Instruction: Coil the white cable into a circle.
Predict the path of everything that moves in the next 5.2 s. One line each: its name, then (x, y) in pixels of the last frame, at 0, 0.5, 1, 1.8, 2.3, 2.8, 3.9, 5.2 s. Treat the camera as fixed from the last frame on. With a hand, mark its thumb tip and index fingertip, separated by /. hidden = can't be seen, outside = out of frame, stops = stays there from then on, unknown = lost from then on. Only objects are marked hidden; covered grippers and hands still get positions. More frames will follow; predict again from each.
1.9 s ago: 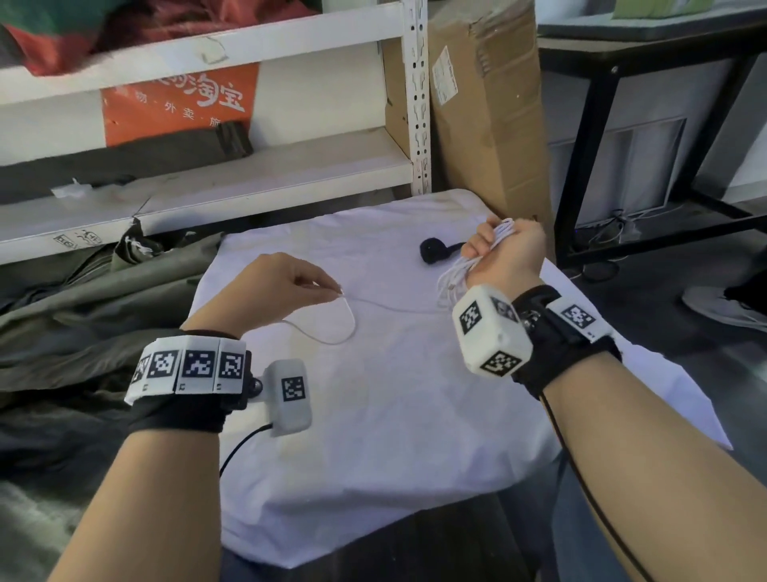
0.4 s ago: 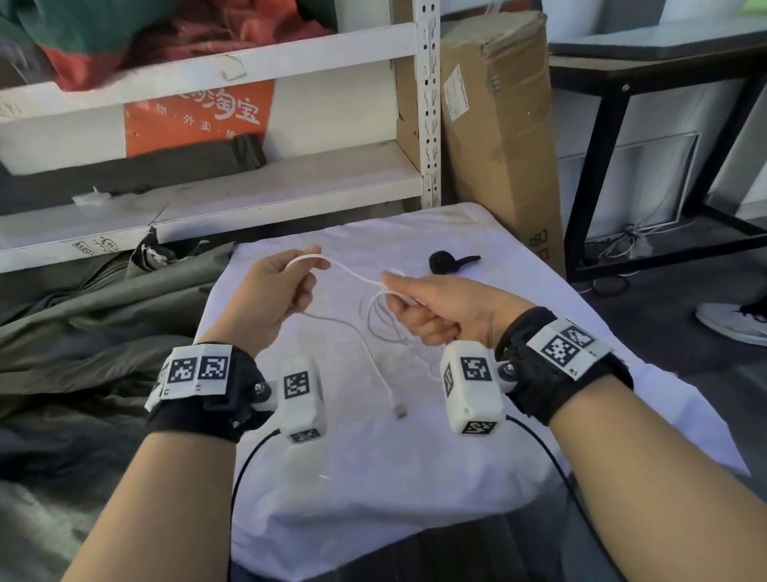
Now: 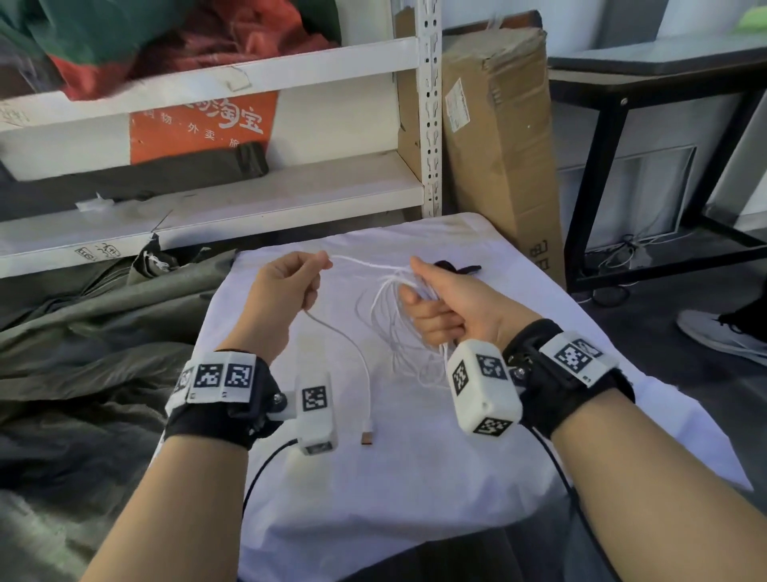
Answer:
white cable: (393, 312) (391, 339) (381, 341) (370, 325) (365, 345) (391, 313) (411, 314) (386, 346)
left hand: (322, 254)/(331, 269) (401, 316)/(417, 277) (380, 300)/(381, 303) (342, 286)/(354, 302) (365, 311)/(350, 320) (354, 281)/(364, 312) (414, 337)/(423, 333) (382, 312)/(389, 301)
right hand: (410, 257)/(414, 297) (383, 278)/(402, 322) (377, 280)/(392, 323) (378, 291)/(369, 309) (367, 311)/(382, 345) (411, 259)/(416, 278) (400, 289)/(394, 302) (388, 291)/(390, 320)

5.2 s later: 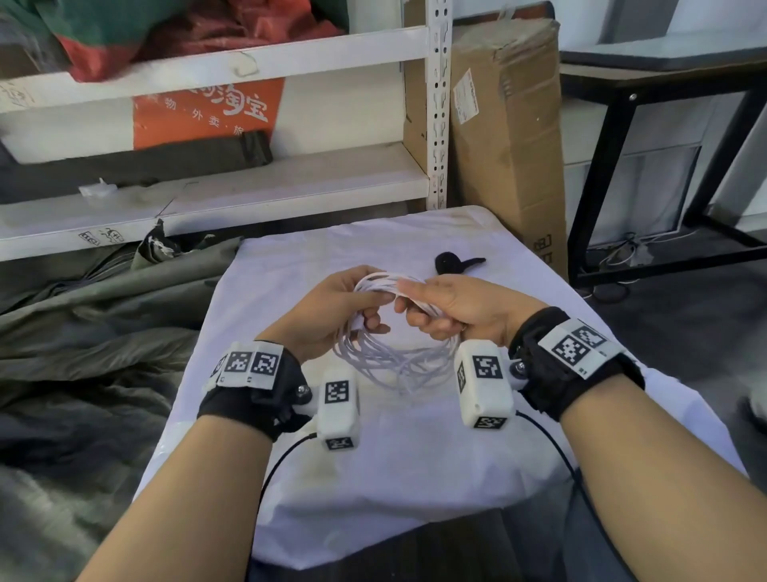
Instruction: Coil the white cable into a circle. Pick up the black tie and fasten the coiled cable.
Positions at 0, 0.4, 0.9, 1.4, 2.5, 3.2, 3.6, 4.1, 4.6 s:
white cable: (393, 332) (395, 321) (384, 322) (411, 304) (503, 250) (427, 312) (426, 304) (421, 316) (458, 290)
black hook-and-loop tie: (452, 263) (452, 263) (452, 263) (452, 263) (417, 283) (401, 288) (410, 280) (421, 301) (412, 273)
left hand: (390, 299)/(397, 288) (383, 302)/(389, 292) (365, 288)/(344, 279) (391, 261)/(393, 267) (403, 271)/(409, 268) (381, 262)/(394, 251) (354, 270)/(364, 262) (400, 298)/(412, 282) (361, 283)/(373, 277)
right hand: (397, 278)/(397, 307) (405, 266)/(401, 292) (384, 317)/(399, 333) (426, 269)/(423, 285) (519, 234)/(510, 238) (420, 270)/(410, 289) (439, 269)/(430, 282) (422, 273)/(416, 286) (472, 258)/(463, 265)

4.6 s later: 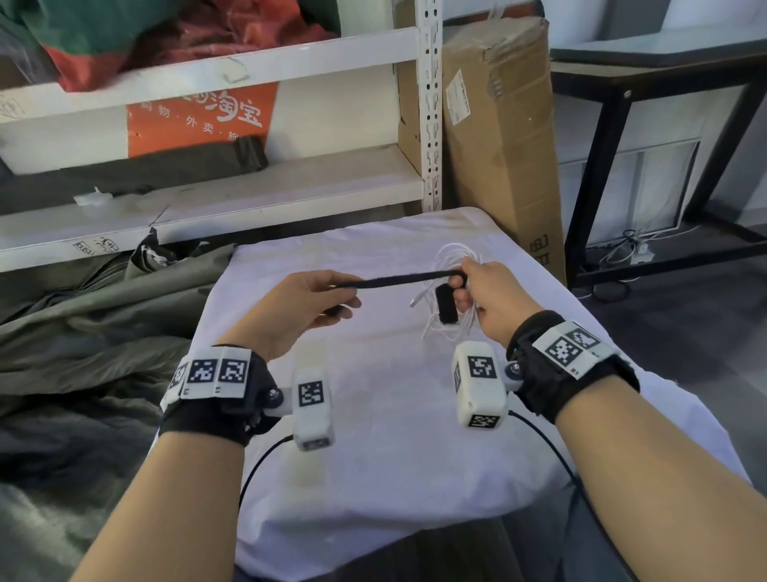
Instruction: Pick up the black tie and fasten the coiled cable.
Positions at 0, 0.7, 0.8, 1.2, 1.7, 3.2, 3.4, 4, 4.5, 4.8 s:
white cable: (451, 295) (438, 296) (425, 301) (405, 333) (388, 349) (399, 332) (400, 344) (402, 338) (399, 347) (400, 347)
black hook-and-loop tie: (401, 280) (331, 293) (321, 297) (393, 267) (359, 345) (340, 312) (397, 272) (405, 296) (405, 309) (398, 318)
left hand: (350, 290)/(363, 284) (285, 250)/(288, 232) (295, 252)/(301, 230) (390, 319)/(408, 278) (392, 321)/(369, 322) (351, 258)/(372, 245) (391, 267)/(414, 260) (404, 290)/(395, 280) (402, 289)/(395, 288) (400, 294)/(393, 272)
right hand: (464, 263)/(455, 269) (453, 261)/(438, 275) (437, 266)/(422, 283) (394, 295)/(385, 317) (380, 303)/(378, 322) (402, 272)/(421, 294) (401, 277)/(410, 300) (404, 271)/(404, 294) (402, 282)/(410, 299) (400, 285)/(406, 300)

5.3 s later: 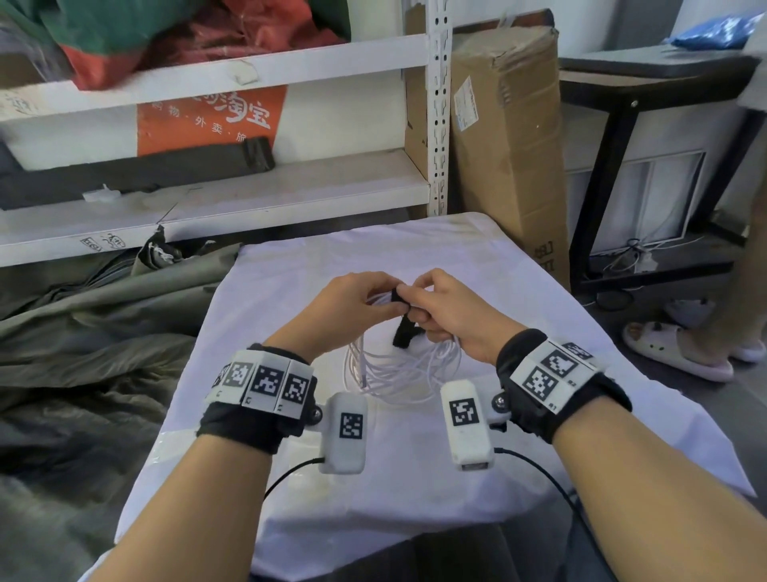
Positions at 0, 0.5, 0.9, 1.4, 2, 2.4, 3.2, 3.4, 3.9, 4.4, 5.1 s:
black hook-and-loop tie: (405, 326) (401, 328) (401, 330) (396, 322) (394, 306) (381, 269) (383, 284) (391, 327) (395, 326) (394, 318) (385, 303)
left hand: (406, 302)/(410, 291) (407, 311)/(401, 296) (410, 305)/(399, 296) (404, 317)/(412, 274) (390, 275)/(396, 278) (350, 250)/(362, 249) (382, 299)/(392, 311) (387, 295)/(389, 298) (386, 304)/(384, 294) (393, 323)/(404, 277) (383, 281)/(398, 281)
right hand: (400, 285)/(411, 293) (396, 295)/(402, 317) (400, 292)/(407, 316) (403, 281)/(407, 303) (405, 286)/(419, 308) (397, 300)/(402, 319) (387, 303)/(395, 317) (390, 291)/(403, 311) (394, 290)/(404, 308) (398, 283)/(402, 302) (401, 296)/(401, 306)

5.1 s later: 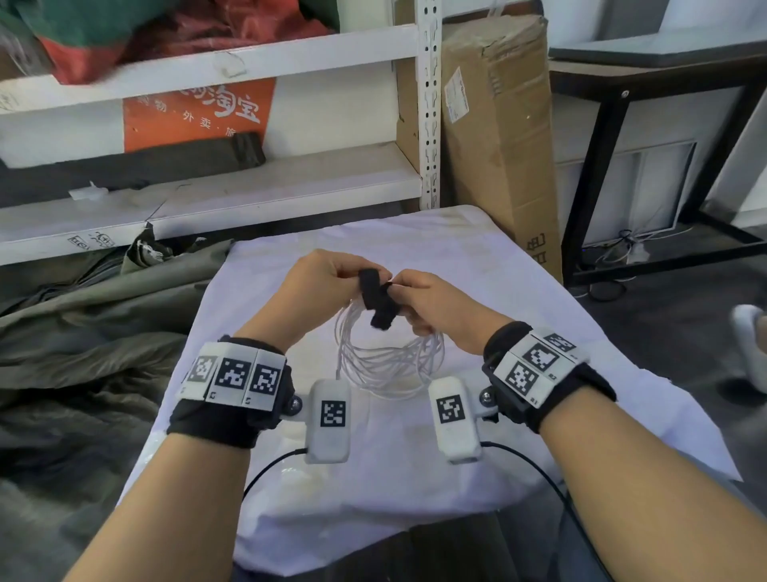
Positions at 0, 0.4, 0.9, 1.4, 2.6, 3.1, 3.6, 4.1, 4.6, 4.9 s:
black hook-and-loop tie: (376, 298) (388, 253) (371, 280) (371, 282) (380, 324) (395, 311) (396, 301) (373, 248) (355, 273) (352, 287)
left hand: (374, 275)/(389, 275) (398, 255)/(411, 277) (378, 249)/(397, 260) (368, 259)/(388, 263) (370, 318)/(388, 289) (362, 309)/(389, 276) (400, 304)/(395, 273) (387, 247)/(396, 251) (348, 246)/(359, 252) (349, 268)/(361, 277)
right hand: (392, 290)/(393, 300) (384, 296)/(382, 306) (376, 308)/(390, 323) (375, 296)/(375, 315) (369, 291)/(381, 299) (396, 270)/(399, 302) (394, 264)/(395, 297) (398, 263)/(398, 290) (378, 291)/(381, 320) (373, 294)/(375, 313)

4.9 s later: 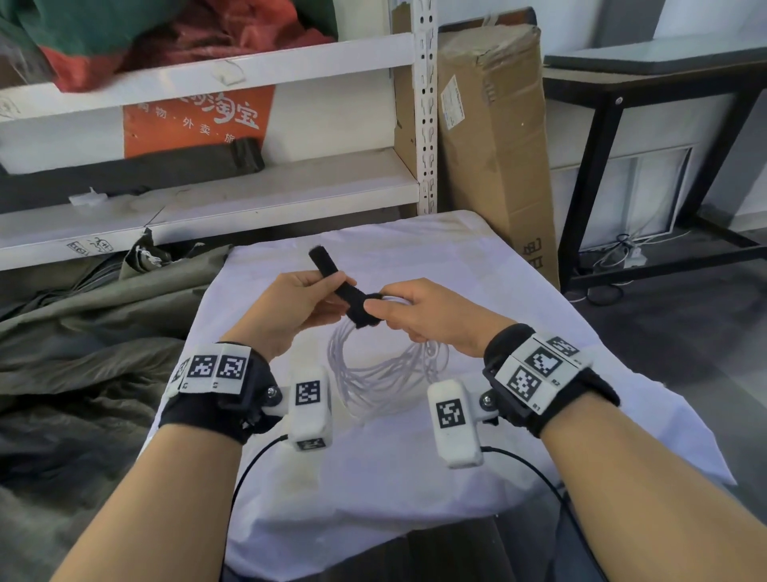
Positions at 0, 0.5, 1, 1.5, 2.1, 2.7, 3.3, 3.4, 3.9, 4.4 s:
white cable: (386, 356) (381, 356) (385, 344) (387, 341) (386, 333) (394, 331) (378, 361) (376, 366) (375, 354) (375, 321)
black hook-and-loop tie: (348, 293) (360, 309) (375, 306) (383, 302) (393, 277) (396, 283) (370, 300) (364, 306) (360, 308) (344, 277)
left hand: (345, 273)/(357, 283) (363, 320)/(379, 337) (341, 268)/(349, 279) (364, 308)/(383, 295) (386, 290)/(380, 281) (393, 315)/(398, 310) (375, 285)/(384, 282) (368, 284)/(376, 281) (368, 277)/(370, 292) (364, 265)/(361, 270)
right hand: (368, 300)/(370, 319) (366, 299)/(367, 310) (383, 277)/(376, 298) (399, 270)/(385, 293) (403, 260)/(386, 285) (405, 267)/(407, 282) (378, 300)/(380, 309) (374, 306)/(373, 312) (374, 298)/(380, 293) (385, 288)/(392, 269)

